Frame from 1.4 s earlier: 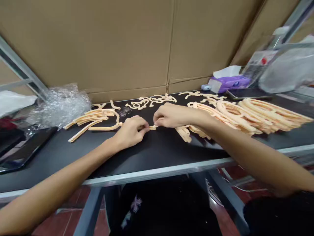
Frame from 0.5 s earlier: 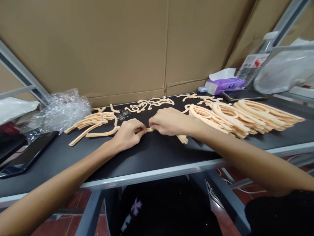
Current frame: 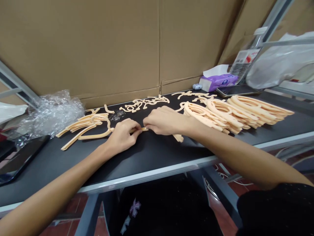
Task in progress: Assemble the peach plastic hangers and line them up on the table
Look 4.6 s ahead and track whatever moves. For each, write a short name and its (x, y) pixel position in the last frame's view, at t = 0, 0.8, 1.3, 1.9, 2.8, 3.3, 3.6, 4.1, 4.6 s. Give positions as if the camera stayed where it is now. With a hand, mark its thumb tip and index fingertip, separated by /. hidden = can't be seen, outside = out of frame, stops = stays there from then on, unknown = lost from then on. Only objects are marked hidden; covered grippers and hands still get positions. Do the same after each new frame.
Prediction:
peach plastic folding hanger: (110, 130) (109, 128) (109, 132) (108, 133) (117, 127) (119, 119) (121, 97) (124, 93) (138, 93)
peach notched hanger end piece: hidden hidden (157, 111) (155, 111) (146, 115) (159, 102) (166, 95) (166, 87) (171, 74)
peach notched hanger end piece: hidden hidden (178, 109) (174, 105) (123, 104) (107, 103) (108, 108) (111, 110) (120, 112)
left hand: (139, 130)/(140, 133) (133, 121)/(136, 119) (134, 122)/(138, 122) (134, 122)/(137, 121) (116, 107)/(121, 105) (106, 107)/(108, 100) (115, 110)/(113, 111) (121, 111)/(118, 116) (127, 114)/(125, 111)
right hand: (151, 124)/(151, 129) (151, 110)/(150, 113) (196, 92)/(188, 93) (184, 100)/(180, 102) (125, 101)/(122, 103) (130, 118)/(132, 121) (134, 99)/(134, 102) (124, 105)/(133, 112) (128, 104)/(130, 111)

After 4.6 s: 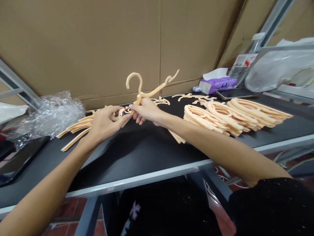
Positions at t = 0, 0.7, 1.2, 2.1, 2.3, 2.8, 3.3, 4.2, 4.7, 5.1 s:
peach plastic folding hanger: (140, 95) (145, 91) (138, 93) (104, 93) (94, 106) (98, 129) (104, 133) (104, 135) (104, 138) (103, 138)
peach notched hanger end piece: (172, 77) (184, 80) (177, 83) (152, 90) (145, 102) (139, 117) (141, 120) (143, 126) (143, 114) (146, 128)
peach notched hanger end piece: (121, 113) (121, 127) (122, 127) (115, 129) hidden hidden hidden hidden hidden hidden
left hand: (128, 115)/(126, 113) (122, 125)/(123, 126) (133, 118)/(133, 120) (91, 98)/(84, 97) (125, 111)/(121, 107) (134, 122)/(132, 123) (137, 130)/(136, 131) (136, 130)/(137, 133) (139, 130)/(137, 133) (138, 132)/(139, 134)
right hand: (129, 105)/(131, 112) (135, 104)/(134, 107) (124, 106)/(128, 114) (150, 90)/(149, 94) (147, 99)/(147, 103) (141, 115)/(142, 117) (143, 123)/(145, 126) (144, 125)/(149, 129) (145, 118)/(145, 121) (147, 127)/(147, 130)

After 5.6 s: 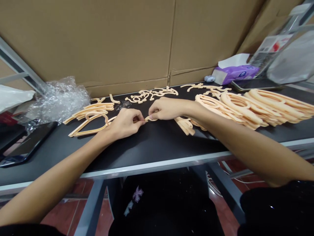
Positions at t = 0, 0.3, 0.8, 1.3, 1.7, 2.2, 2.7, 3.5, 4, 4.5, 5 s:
peach plastic folding hanger: (108, 124) (107, 123) (107, 124) (106, 124) (104, 123) (100, 106) (117, 66) (127, 73) (127, 72) (125, 72) (130, 69)
peach notched hanger end piece: (152, 119) (151, 119) hidden hidden hidden hidden hidden hidden hidden (171, 77) (177, 69)
peach notched hanger end piece: hidden hidden hidden hidden hidden hidden (128, 113) (116, 100) (112, 95) (111, 99) (106, 95)
left hand: (143, 122)/(143, 124) (142, 121)/(143, 124) (143, 122)/(142, 125) (141, 121)/(141, 124) (139, 117)/(139, 121) (135, 108)/(137, 107) (130, 116)/(128, 114) (119, 101)/(117, 98) (117, 96)/(112, 93) (113, 96)/(109, 90) (115, 96)/(114, 98)
right hand: (152, 118)/(152, 122) (153, 118)/(151, 122) (155, 116)/(151, 120) (153, 116)/(151, 119) (151, 113)/(151, 117) (147, 100)/(147, 104) (164, 79)/(161, 85) (170, 79)/(168, 83) (170, 78)/(167, 82) (167, 78)/(168, 82) (170, 69)/(169, 69)

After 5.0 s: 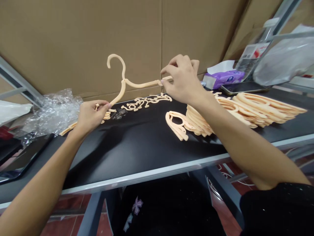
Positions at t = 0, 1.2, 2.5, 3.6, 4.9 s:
peach plastic folding hanger: (125, 81) (152, 90) (150, 94) (149, 92) (149, 90)
peach notched hanger end piece: (168, 79) (195, 64) (183, 55) (185, 49) (183, 53)
peach notched hanger end piece: (102, 106) (131, 122) (133, 124) (131, 124) (119, 132)
left hand: (111, 106)/(110, 108) (134, 125)/(134, 121) (136, 127)/(135, 126) (135, 127)/(136, 128) (134, 130)/(135, 128)
right hand: (162, 79)/(161, 79) (142, 110)/(141, 111) (139, 109)/(140, 112) (137, 106)/(137, 109) (136, 106)/(137, 108)

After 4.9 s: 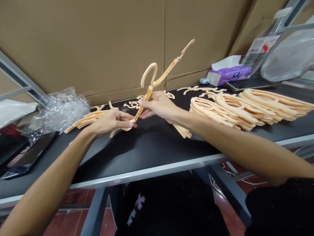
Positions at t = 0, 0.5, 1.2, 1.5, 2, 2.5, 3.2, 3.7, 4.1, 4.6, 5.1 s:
peach plastic folding hanger: (151, 87) (150, 85) (150, 85) (151, 85) (152, 84) (154, 83) (155, 75) (146, 82) (139, 75) (138, 79) (146, 60)
peach notched hanger end piece: (186, 48) (187, 45) (187, 51) (195, 50) (202, 51) (200, 64) (201, 70) (203, 54) (195, 63) hidden hidden
peach notched hanger end piece: (121, 129) (121, 130) (129, 126) (132, 123) hidden hidden hidden hidden hidden hidden (98, 90)
left hand: (137, 127)/(137, 126) (137, 127)/(136, 128) (136, 124)/(133, 131) (135, 123)/(131, 132) (131, 122)/(130, 131) (130, 120)/(130, 126) (132, 109)/(133, 113) (122, 108)/(122, 106) (119, 105)/(116, 102) (117, 104)/(114, 101) (116, 101)/(114, 109)
right hand: (138, 103)/(139, 105) (137, 102)/(139, 104) (138, 103)/(139, 104) (139, 102)/(140, 104) (140, 101)/(140, 104) (141, 101)/(141, 102) (139, 86)/(142, 94) (167, 75)/(171, 71) (171, 73)/(174, 67) (162, 76)/(163, 76) (169, 65)/(171, 71)

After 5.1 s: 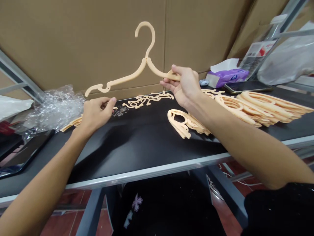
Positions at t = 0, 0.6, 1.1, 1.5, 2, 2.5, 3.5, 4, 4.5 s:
peach plastic folding hanger: (146, 60) (131, 90) (136, 125) (136, 134) (141, 131) (139, 130) (138, 121) (178, 119) hidden
peach notched hanger end piece: (97, 88) (116, 110) (115, 107) (133, 120) (143, 120) (144, 120) hidden hidden hidden
left hand: (115, 100)/(113, 108) (125, 113)/(125, 107) (118, 113)/(123, 108) (130, 117)/(131, 113) (143, 141)/(143, 116) (137, 137)/(142, 127) (126, 118)/(126, 108) (118, 111)/(119, 104) (97, 120)/(100, 116)
right hand: (169, 65)/(171, 71) (154, 83)/(157, 84) (146, 107)/(147, 108) (148, 121)/(146, 124) (150, 81)/(151, 47) (151, 70)/(146, 64) (143, 127)/(137, 109) (178, 122)/(190, 118) unknown

